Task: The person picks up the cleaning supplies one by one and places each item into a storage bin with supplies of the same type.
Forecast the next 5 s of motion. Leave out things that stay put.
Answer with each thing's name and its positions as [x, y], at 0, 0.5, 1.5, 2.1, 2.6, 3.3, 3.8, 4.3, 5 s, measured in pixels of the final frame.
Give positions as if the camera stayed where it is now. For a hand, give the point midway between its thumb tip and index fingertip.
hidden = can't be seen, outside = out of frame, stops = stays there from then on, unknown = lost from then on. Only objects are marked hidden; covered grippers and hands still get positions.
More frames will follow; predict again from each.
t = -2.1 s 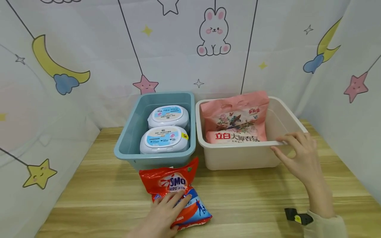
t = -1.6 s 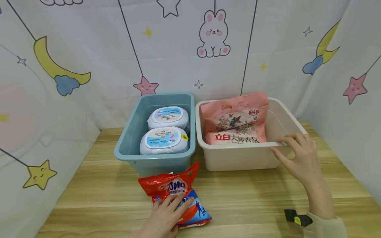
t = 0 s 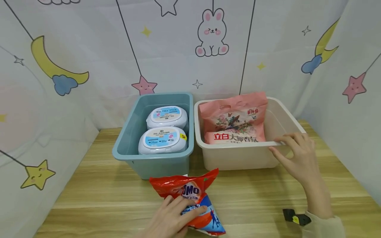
red and blue OMO detergent bag: [189, 204] [198, 202] [208, 201] [216, 196] [222, 192] [227, 180] [228, 166] [230, 157] [232, 142]
left hand: [197, 216] [206, 217] [218, 225] [225, 223] [230, 219] [231, 203] [232, 187] [232, 177] [234, 159]

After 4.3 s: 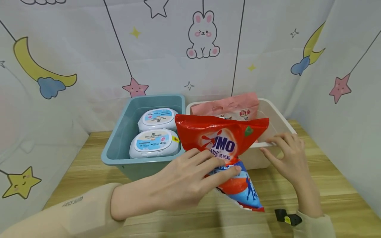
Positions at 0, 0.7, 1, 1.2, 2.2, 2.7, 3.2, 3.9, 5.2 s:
red and blue OMO detergent bag: [221, 159] [223, 144] [223, 136] [222, 131] [224, 114] [223, 112] [225, 115] [223, 118] [217, 126]
left hand: [224, 180] [225, 161] [224, 153] [225, 147] [228, 123] [228, 119] [230, 121] [227, 125] [222, 135]

